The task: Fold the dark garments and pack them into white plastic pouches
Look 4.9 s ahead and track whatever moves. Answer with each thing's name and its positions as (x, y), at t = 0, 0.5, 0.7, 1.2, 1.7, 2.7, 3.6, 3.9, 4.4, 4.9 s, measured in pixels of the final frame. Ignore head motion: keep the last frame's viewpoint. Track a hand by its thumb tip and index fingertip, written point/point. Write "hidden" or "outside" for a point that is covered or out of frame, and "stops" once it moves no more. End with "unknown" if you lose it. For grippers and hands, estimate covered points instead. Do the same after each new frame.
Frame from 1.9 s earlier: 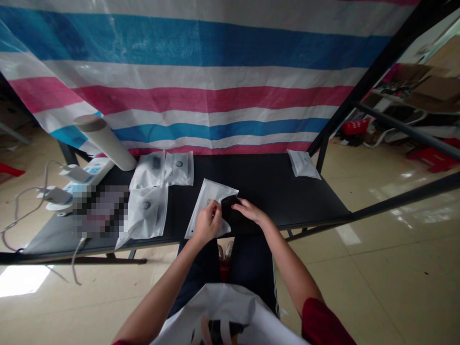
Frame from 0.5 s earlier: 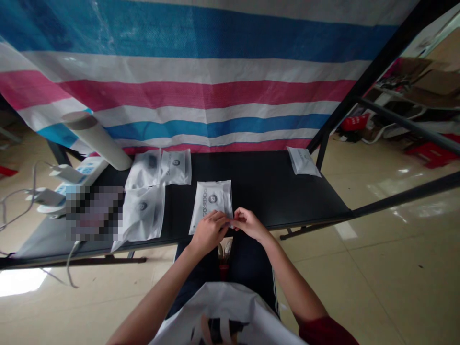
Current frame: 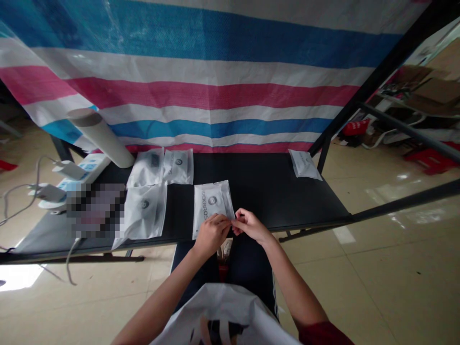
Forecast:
white plastic pouch: (213, 205) (223, 220) (222, 221) (216, 217) (197, 215) (162, 164) stops
white plastic pouch: (305, 165) (305, 165) (305, 165) (305, 165) (305, 165) (305, 165) (264, 178) (225, 215) (216, 220) (218, 221)
left hand: (229, 223)/(231, 228) (239, 244)/(239, 252) (236, 249)/(240, 252) (206, 237)/(221, 217) (187, 233)/(202, 216) (163, 181)/(161, 160) (200, 233)/(203, 233) (222, 198)/(223, 193) (224, 188)/(222, 191) (222, 188)/(222, 191)
right hand: (231, 221)/(238, 220) (234, 199)/(244, 201) (236, 192)/(242, 196) (235, 193)/(237, 200) (236, 193)/(237, 201) (249, 194)/(249, 196) (251, 210)/(255, 193) (211, 261)/(214, 237) (219, 226)/(218, 225) (226, 189)/(225, 197)

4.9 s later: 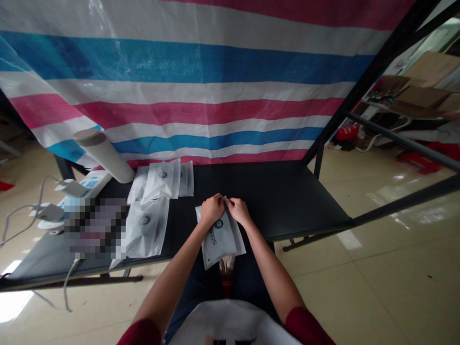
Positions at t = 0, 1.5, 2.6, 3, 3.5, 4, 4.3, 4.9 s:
white plastic pouch: (220, 233) (220, 219) (221, 222) (221, 222) (221, 230) (221, 230) (221, 230) hidden
dark garment: hidden (233, 211) (237, 215) (247, 207) (225, 213) (224, 216) (223, 211) (228, 220)
left hand: (222, 199)/(223, 201) (222, 218)/(213, 200) (227, 222)/(213, 203) (228, 221)/(223, 204) (215, 224)/(197, 201) (195, 225)/(197, 211) (196, 220)/(199, 205) (205, 221)/(206, 215)
right hand: (226, 200)/(226, 208) (226, 211)/(227, 211) (231, 212)/(232, 212) (254, 206)/(252, 203) (247, 206)/(244, 207) (247, 210)/(246, 210) (246, 207)/(246, 210) (264, 203)/(256, 212)

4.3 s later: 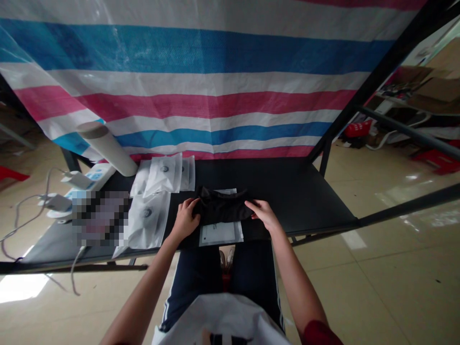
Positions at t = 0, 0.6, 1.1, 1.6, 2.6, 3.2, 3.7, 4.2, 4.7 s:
dark garment: (224, 207) (228, 216) (218, 209) (220, 209) (225, 209) stops
left hand: (196, 215)/(200, 200) (204, 216)/(206, 210) (181, 214)/(178, 198) (210, 228)/(200, 200) (201, 218)/(198, 207) (206, 221)/(201, 209) (197, 238)/(199, 229) (194, 240)/(190, 227) (196, 243)/(181, 225)
right hand: (246, 203)/(247, 206) (265, 200)/(257, 208) (243, 213)/(246, 202) (239, 223)/(242, 206) (273, 210)/(277, 201) (321, 198)/(330, 194) (322, 195)/(335, 194) (307, 197)/(319, 192) (295, 186)/(305, 183)

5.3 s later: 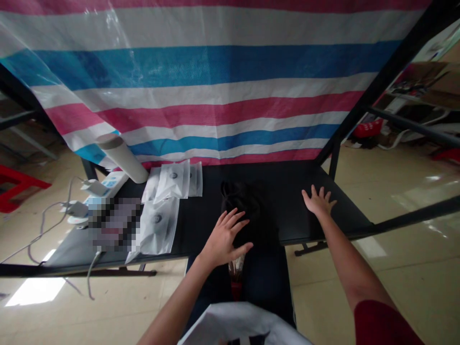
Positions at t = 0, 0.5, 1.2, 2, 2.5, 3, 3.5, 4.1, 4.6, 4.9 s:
dark garment: (248, 213) (247, 212) (235, 222) (233, 210) (233, 214) (238, 215) (237, 213) (239, 212) (233, 226) (234, 223)
left hand: (251, 246)/(251, 222) (234, 243)/(237, 217) (209, 253)/(218, 241) (214, 211)/(207, 205) (210, 213)/(212, 212) (215, 226)/(217, 219) (215, 217)/(208, 209) (236, 247)/(231, 230) (234, 267)/(229, 231) (234, 269)/(237, 232)
right hand: (304, 190)/(314, 186) (269, 226)/(267, 205) (266, 249)/(256, 237) (254, 212)/(259, 199) (261, 208)/(259, 210) (265, 202)/(261, 208) (260, 212)/(263, 206) (247, 184)/(249, 176) (240, 210)/(237, 198) (243, 267)/(235, 232)

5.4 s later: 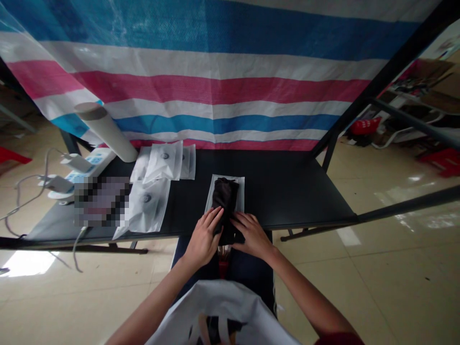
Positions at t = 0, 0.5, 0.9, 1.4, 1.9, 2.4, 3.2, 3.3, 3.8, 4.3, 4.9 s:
dark garment: (226, 206) (226, 201) (225, 201) (226, 206) (228, 201) (228, 196) (220, 200) (219, 208) (220, 205) (235, 216) (259, 207)
left hand: (221, 230)/(226, 210) (233, 240)/(238, 220) (238, 247)/(241, 221) (220, 232)/(225, 219) (230, 202)/(222, 213) (224, 197)/(219, 196) (213, 197)/(215, 194) (212, 198)/(215, 192) (222, 203)/(219, 194) (245, 220)/(242, 207) (237, 216)/(229, 215)
right hand: (231, 245)/(228, 220) (241, 213)/(232, 207) (224, 199)/(222, 190) (230, 201)/(223, 195) (235, 194)/(230, 187) (225, 218)/(222, 202) (218, 218)/(217, 203) (217, 220)/(216, 205) (221, 209)/(221, 205) (233, 229)/(231, 213) (264, 204)/(260, 200)

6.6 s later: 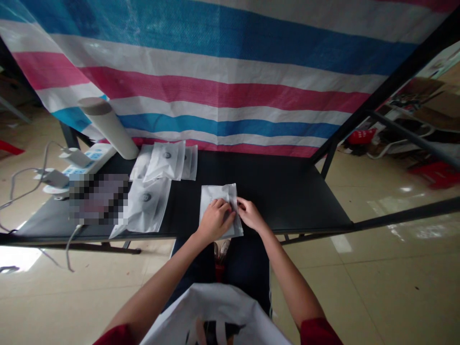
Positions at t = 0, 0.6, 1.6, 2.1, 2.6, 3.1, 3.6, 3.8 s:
white plastic pouch: (220, 209) (222, 214) (218, 206) (220, 224) (217, 221) (212, 218) (182, 205) (180, 205)
left hand: (234, 214)/(232, 215) (230, 184)/(230, 186) (236, 233)/(234, 230) (242, 254)/(242, 258) (218, 247)/(229, 227) (205, 238)/(218, 220) (188, 231)/(188, 208) (202, 233)/(189, 209)
right hand: (233, 206)/(230, 200) (231, 185)/(232, 189) (236, 225)/(239, 234) (235, 205)/(238, 214) (246, 190)/(244, 195) (279, 192)/(277, 192) (274, 190)/(272, 191) (222, 177)/(221, 180)

